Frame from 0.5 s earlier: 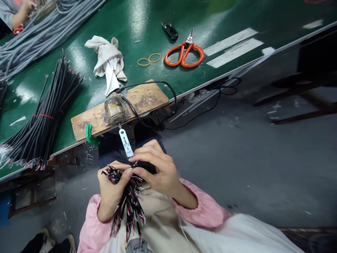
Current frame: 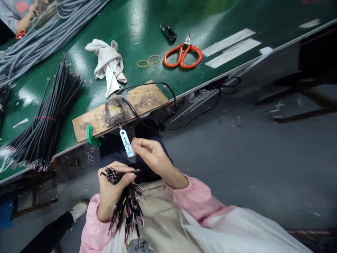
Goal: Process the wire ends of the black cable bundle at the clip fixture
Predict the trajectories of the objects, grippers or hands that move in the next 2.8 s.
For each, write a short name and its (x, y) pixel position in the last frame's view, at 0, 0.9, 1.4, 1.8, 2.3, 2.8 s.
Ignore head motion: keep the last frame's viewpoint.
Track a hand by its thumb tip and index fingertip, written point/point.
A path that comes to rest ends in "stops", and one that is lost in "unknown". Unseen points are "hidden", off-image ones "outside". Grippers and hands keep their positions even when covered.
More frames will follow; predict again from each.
black cable bundle: (125, 200) (122, 192) (121, 197) (129, 187) (128, 200) (125, 201)
left hand: (136, 170)/(134, 170) (128, 158)/(130, 164) (132, 166)/(132, 171) (127, 164)/(128, 172) (133, 168)/(129, 173) (129, 166)/(130, 168)
right hand: (135, 145)/(133, 156) (125, 129)/(121, 149) (135, 148)/(133, 158) (135, 173)/(132, 180) (134, 160)/(129, 166) (124, 134)/(125, 151)

